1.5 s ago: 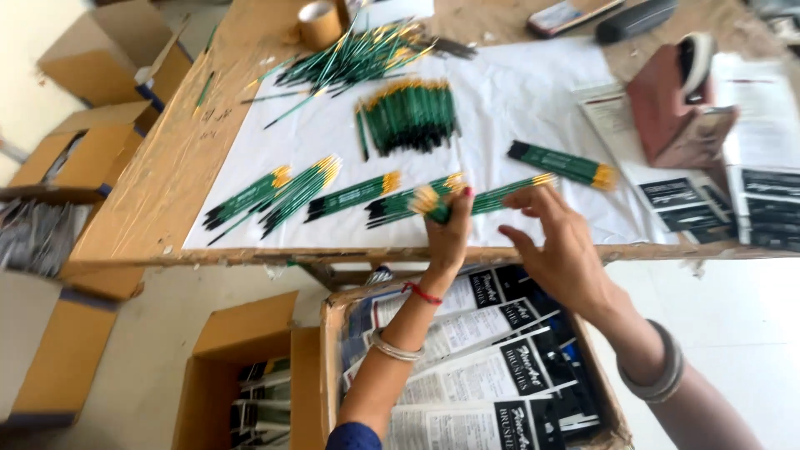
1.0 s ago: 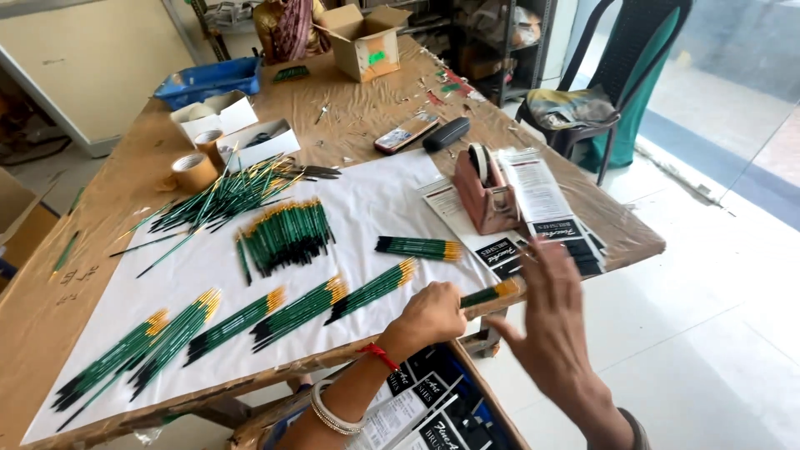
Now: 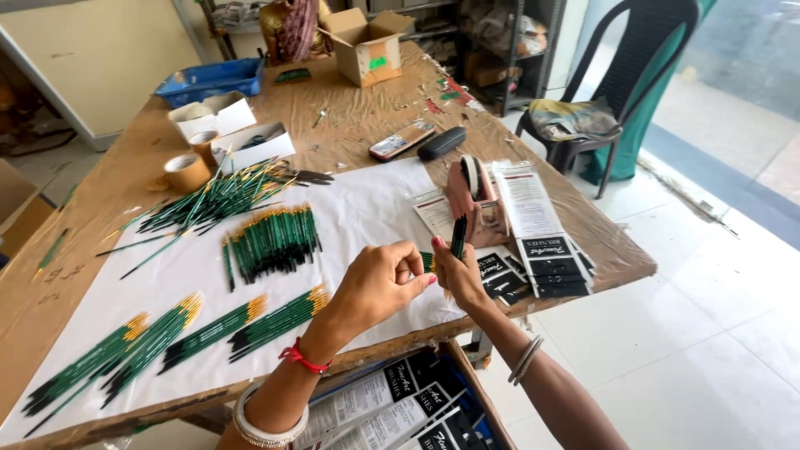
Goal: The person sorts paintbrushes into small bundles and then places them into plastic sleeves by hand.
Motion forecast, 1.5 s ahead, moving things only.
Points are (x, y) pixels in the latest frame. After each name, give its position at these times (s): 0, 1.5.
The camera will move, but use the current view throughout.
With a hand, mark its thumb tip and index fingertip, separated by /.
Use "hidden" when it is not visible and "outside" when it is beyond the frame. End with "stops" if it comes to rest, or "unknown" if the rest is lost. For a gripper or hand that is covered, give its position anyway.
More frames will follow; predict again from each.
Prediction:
bundle of green paintbrushes: (458, 244) (551, 394)
stack of printed plastic sleeves: (538, 225) (532, 386)
left hand: (431, 284)/(414, 280) outside/(500, 437)
right hand: (445, 237)/(450, 264) (545, 426)/(493, 370)

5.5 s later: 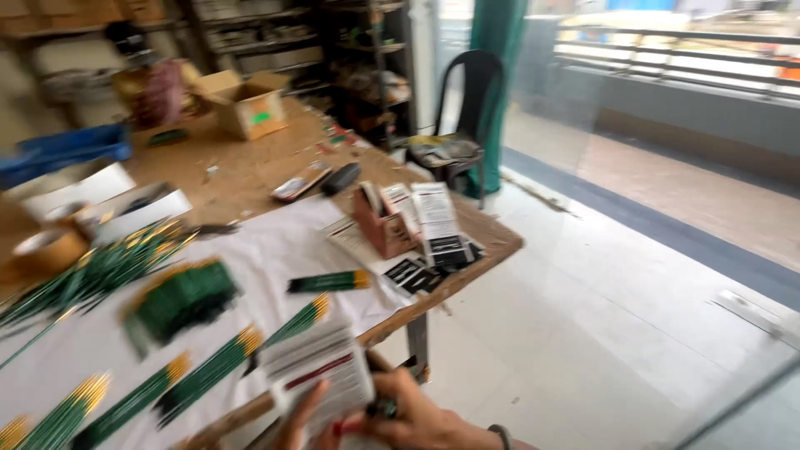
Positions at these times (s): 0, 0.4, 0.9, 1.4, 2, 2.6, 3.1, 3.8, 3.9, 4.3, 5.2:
bundle of green paintbrushes: (382, 408) (369, 361) (366, 434) (373, 405) (395, 443) (380, 395) (389, 361) (299, 429) (303, 420) (280, 413) hidden
stack of printed plastic sleeves: (320, 381) (314, 442) outside outside outside outside outside outside outside outside outside
left hand: (330, 421)/(321, 387) (302, 444)/(284, 410) outside outside outside outside/(312, 430) outside outside outside/(303, 448) (280, 445)/(272, 440) (232, 429)/(167, 395)
right hand: (357, 410)/(347, 399) (328, 380)/(337, 391) outside/(342, 444) outside/(344, 429) outside (342, 408)/(338, 416) (363, 369)/(354, 398) (285, 398)/(270, 410) (322, 387)/(287, 380) (371, 413)/(321, 383) (349, 449)/outside

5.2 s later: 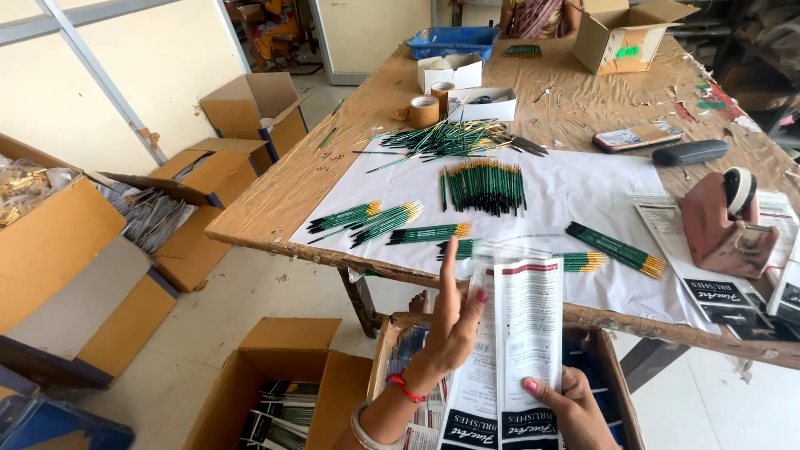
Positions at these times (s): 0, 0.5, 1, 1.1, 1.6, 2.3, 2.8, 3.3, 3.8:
stack of printed plastic sleeves: (475, 356) (428, 320) (487, 355) (467, 344) (475, 358) (425, 324) (431, 322) (447, 347) (423, 336)
printed plastic brush sleeve: (530, 350) (569, 355) (563, 412) (567, 409) hidden hidden hidden hidden hidden
left hand: (484, 292)/(458, 244) (430, 319)/(432, 295) (485, 356)/(496, 338) (466, 343)/(473, 324) (477, 351)/(485, 330) (411, 297)/(401, 277) (436, 314)/(447, 289) (451, 350)/(436, 282) (458, 365)/(447, 289)
right hand: (525, 381)/(518, 382) (572, 388)/(569, 374) (550, 439)/(551, 423) (558, 437)/(557, 424) (512, 398)/(510, 351) (483, 421)/(490, 374) (521, 386)/(516, 365) (585, 359)/(528, 358) (556, 360)/(521, 354)

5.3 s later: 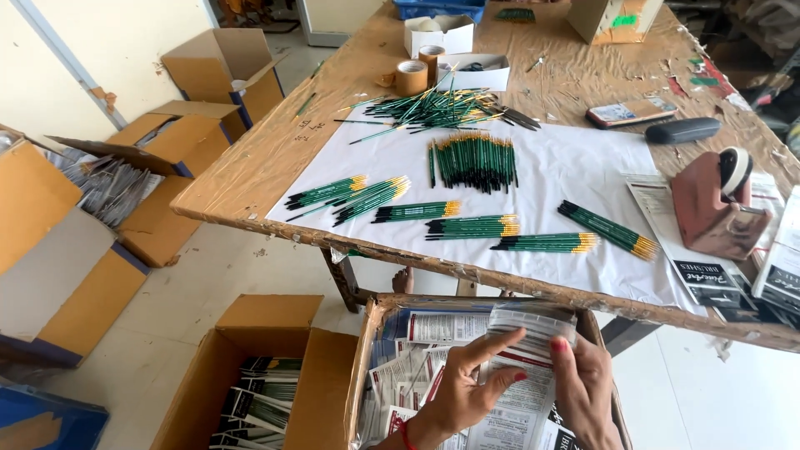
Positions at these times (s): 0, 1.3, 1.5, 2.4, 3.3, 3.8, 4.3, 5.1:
bundle of green paintbrushes: (544, 243) (652, 240) (638, 248) (532, 314) hidden hidden hidden hidden
stack of printed plastic sleeves: (519, 381) (477, 339) (491, 331) (500, 363) (482, 354) (483, 308) (476, 350) (473, 336)
printed plastic brush sleeve: hidden hidden hidden hidden (524, 348) (479, 427) hidden hidden
left hand: (518, 371)/(520, 331) (479, 362)/(481, 344) (494, 347)/(493, 318) (515, 328)/(502, 323) (483, 339)/(498, 294) (499, 330)/(504, 289) (488, 370)/(483, 331) (473, 374)/(476, 349)
right hand: (557, 338)/(539, 343) (614, 242)/(611, 259) (626, 241)/(610, 280) (612, 333)/(598, 313) (547, 369)/(550, 369) (522, 347)/(522, 298) (505, 313)/(493, 327) (602, 237)/(612, 236)

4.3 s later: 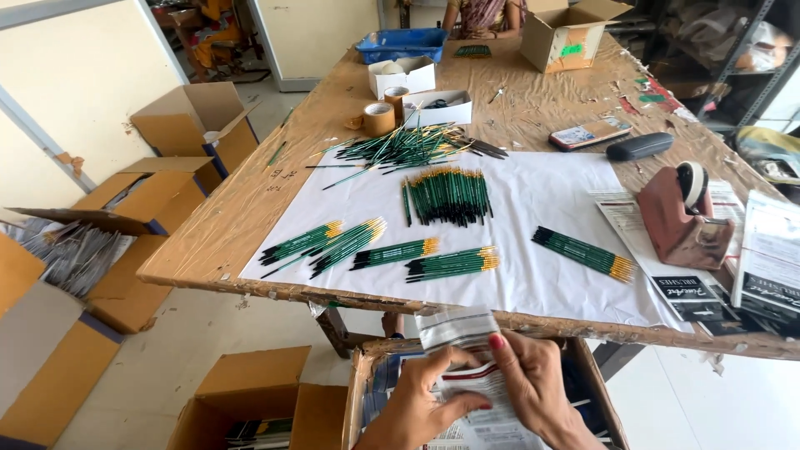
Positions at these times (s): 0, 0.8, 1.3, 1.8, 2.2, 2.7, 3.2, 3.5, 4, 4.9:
bundle of green paintbrushes: (582, 254) (589, 243) (646, 271) (557, 310) (521, 319) hidden hidden hidden hidden hidden
bundle of green paintbrushes: (452, 264) (452, 264) (452, 264) (452, 264) (452, 264) (452, 264) (452, 264) (452, 264) (452, 264) (511, 258)
stack of printed plastic sleeves: (472, 381) (468, 365) (519, 355) (517, 368) (504, 369) (484, 351) (437, 307) (454, 310) (449, 354) (443, 356)
printed plastic brush sleeve: hidden hidden hidden hidden hidden (516, 363) (506, 400) hidden hidden hidden
left hand: (486, 402)/(477, 360) (473, 406)/(473, 378) (518, 366)/(515, 326) (522, 361)/(511, 345) (511, 348)/(501, 342) (510, 344)/(500, 334) (441, 323)/(452, 270) (472, 321)/(468, 294) (472, 394)/(460, 363) (453, 387)/(450, 370)
right hand: (496, 339)/(487, 353) (583, 248)/(592, 246) (641, 256)/(607, 304) (554, 233)/(546, 272) (589, 373)/(555, 317) (511, 391)/(505, 368) (539, 390)/(529, 357) (489, 346)/(491, 300) (471, 334)/(475, 355) (503, 264)/(507, 267)

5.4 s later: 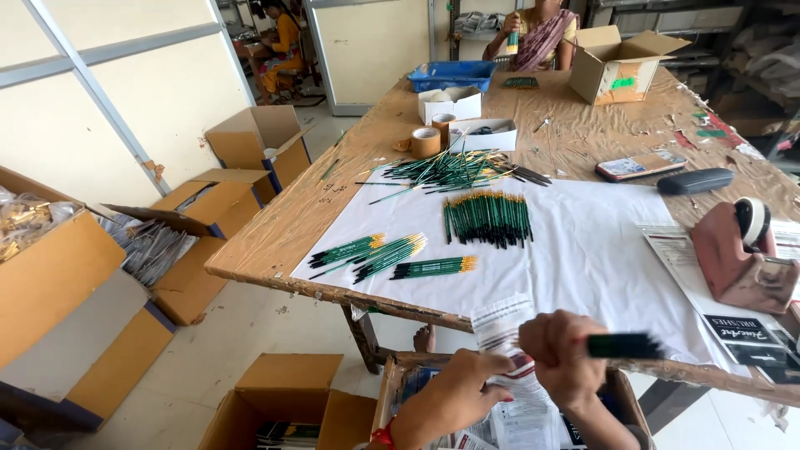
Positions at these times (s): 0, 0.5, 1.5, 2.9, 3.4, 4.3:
bundle of green paintbrushes: (600, 346) (507, 350) hidden hidden hidden hidden
bundle of green paintbrushes: (434, 267) (434, 267) (434, 267) (597, 285) (544, 318) hidden
stack of printed plastic sleeves: (515, 375) (499, 360) (455, 329) (464, 364) (519, 355) (468, 320)
left hand: (514, 397)/(513, 369) (505, 367)/(503, 350) (471, 360)/(473, 320) (482, 403)/(487, 379) (527, 391)/(531, 352) (475, 370)/(469, 343)
right hand: (575, 318)/(561, 352) (511, 321)/(503, 316) (505, 358)/(500, 347) (586, 276)/(582, 305) (522, 322)/(533, 329) (542, 400)/(539, 365)

